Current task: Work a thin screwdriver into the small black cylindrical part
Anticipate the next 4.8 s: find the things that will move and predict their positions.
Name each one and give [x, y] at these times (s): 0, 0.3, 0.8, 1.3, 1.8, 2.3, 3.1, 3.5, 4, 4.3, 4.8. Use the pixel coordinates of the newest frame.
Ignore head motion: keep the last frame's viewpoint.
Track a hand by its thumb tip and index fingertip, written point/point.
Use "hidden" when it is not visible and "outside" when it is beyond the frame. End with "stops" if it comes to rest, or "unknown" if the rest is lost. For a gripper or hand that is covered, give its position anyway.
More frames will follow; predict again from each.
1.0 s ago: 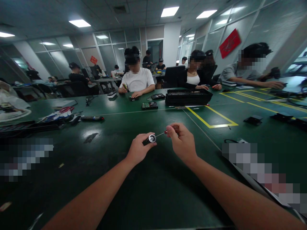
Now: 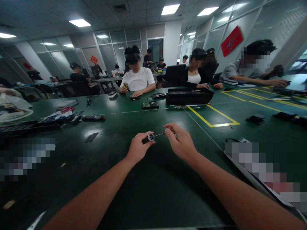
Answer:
right hand: [167, 129]/[163, 130] [165, 129]/[162, 129] [165, 129]/[162, 132] [166, 130]/[162, 129] [173, 122]/[169, 127] [169, 125]/[167, 127] [163, 130]/[162, 134] [171, 124]/[168, 128] [169, 125]/[167, 127] [164, 128]/[166, 132] [167, 125]/[166, 130]

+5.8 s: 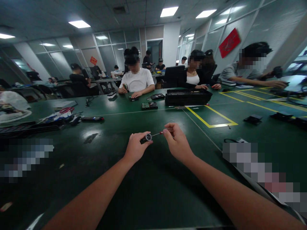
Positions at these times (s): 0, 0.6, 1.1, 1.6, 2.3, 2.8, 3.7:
thin red-handled screwdriver: [160, 133] [163, 132] [161, 132] [161, 133] [160, 133] [163, 133] [169, 123]
small black cylindrical part: [146, 138] [148, 139] [148, 138] [147, 139] [146, 137] [147, 139] [163, 136]
left hand: [151, 142]/[151, 133] [153, 142]/[153, 133] [152, 142]/[152, 133] [152, 142]/[152, 133] [150, 141]/[150, 132] [150, 141]/[151, 133] [166, 140]/[166, 136]
right hand: [164, 129]/[163, 127] [169, 125]/[166, 128] [166, 126]/[166, 129] [166, 128]/[164, 131] [166, 128]/[164, 128] [172, 124]/[169, 128] [176, 121]/[174, 121]

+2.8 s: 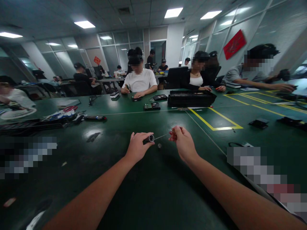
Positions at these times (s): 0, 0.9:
thin red-handled screwdriver: [166, 134] [173, 124]
small black cylindrical part: [149, 139] [165, 137]
left hand: [153, 142]/[154, 134] [168, 141]/[168, 137]
right hand: [175, 125]/[172, 130] [179, 122]/[178, 122]

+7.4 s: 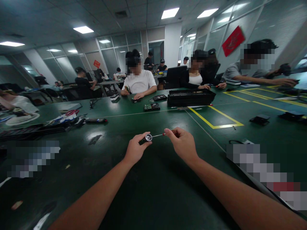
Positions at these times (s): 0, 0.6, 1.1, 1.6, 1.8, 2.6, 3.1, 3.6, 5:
thin red-handled screwdriver: [162, 135] [159, 136] [160, 138] [162, 138] [162, 137] [166, 134] [163, 135] [164, 136] [169, 132]
left hand: [150, 142]/[149, 132] [149, 142]/[149, 133] [149, 143]/[151, 134] [151, 144]/[152, 135] [150, 144]/[152, 135] [152, 144]/[153, 135] [153, 145]/[155, 136] [153, 146]/[155, 136] [161, 141]/[160, 137]
right hand: [166, 129]/[168, 138] [162, 134]/[164, 139] [164, 133]/[160, 132] [166, 131]/[162, 129] [164, 134]/[162, 130] [175, 125]/[172, 129] [168, 131]/[166, 132] [168, 131]/[167, 133] [171, 129]/[168, 128]

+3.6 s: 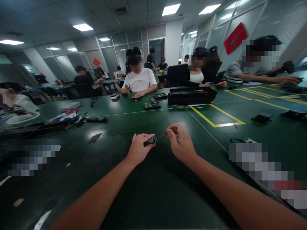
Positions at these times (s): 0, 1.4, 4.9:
thin red-handled screwdriver: [164, 134] [170, 130] [163, 135]
left hand: [153, 144]/[155, 135] [162, 139]/[161, 135] unknown

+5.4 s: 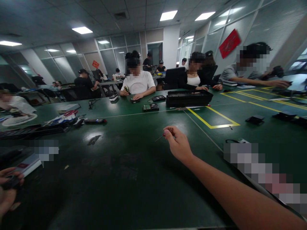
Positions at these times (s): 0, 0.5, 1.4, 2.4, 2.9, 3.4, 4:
thin red-handled screwdriver: [161, 137] [162, 138] [162, 134] [161, 137] [159, 137] [164, 134] [166, 128]
right hand: [166, 131]/[163, 132] [163, 131]/[161, 132] [165, 131]/[163, 132] [166, 132]/[162, 131] [162, 134]/[161, 137] [171, 127]/[168, 130] [172, 126]/[170, 125]

